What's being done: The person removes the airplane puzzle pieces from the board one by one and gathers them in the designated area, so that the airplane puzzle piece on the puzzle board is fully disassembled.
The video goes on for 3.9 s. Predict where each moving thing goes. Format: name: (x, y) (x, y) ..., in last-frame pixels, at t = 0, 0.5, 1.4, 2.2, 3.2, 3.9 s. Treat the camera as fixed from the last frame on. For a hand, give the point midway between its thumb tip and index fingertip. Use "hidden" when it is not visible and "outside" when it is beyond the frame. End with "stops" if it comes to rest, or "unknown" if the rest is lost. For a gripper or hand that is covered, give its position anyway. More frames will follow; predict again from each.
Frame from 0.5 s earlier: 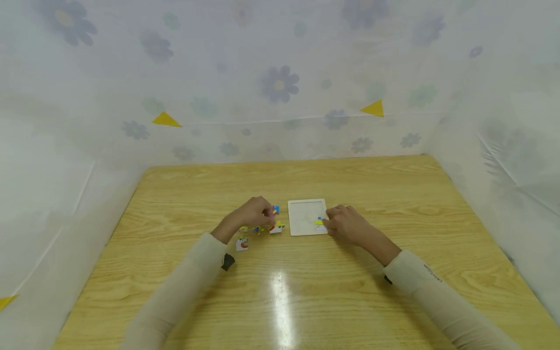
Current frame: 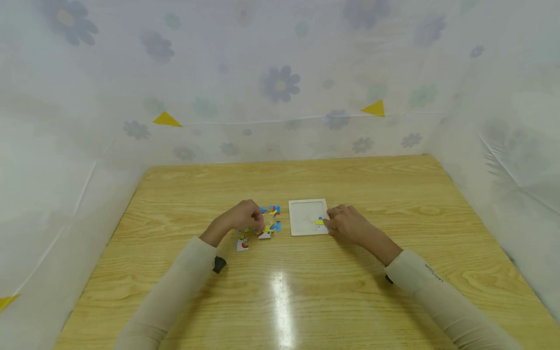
white and yellow puzzle edge piece with dark spots: (266, 232) (260, 240) (258, 245) (259, 244) (259, 244) hidden
left hand: (264, 229) (260, 235) (259, 241) (260, 232) (301, 223) (320, 224)

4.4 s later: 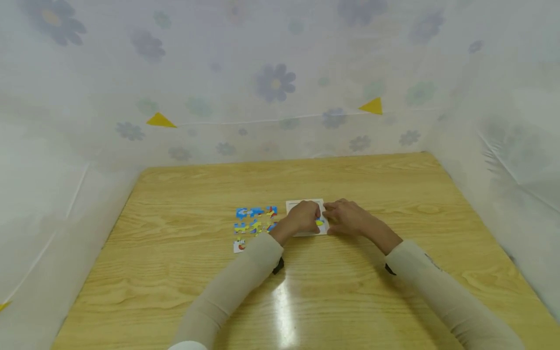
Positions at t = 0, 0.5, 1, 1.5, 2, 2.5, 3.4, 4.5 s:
white, yellow and blue puzzle corner piece: (321, 225) (321, 224) (321, 225) (321, 225) (318, 224) (300, 223) (275, 229) (273, 244)
left hand: (322, 226) (322, 225) (322, 224) (322, 216) (320, 214) (302, 213) (278, 219) (277, 235)

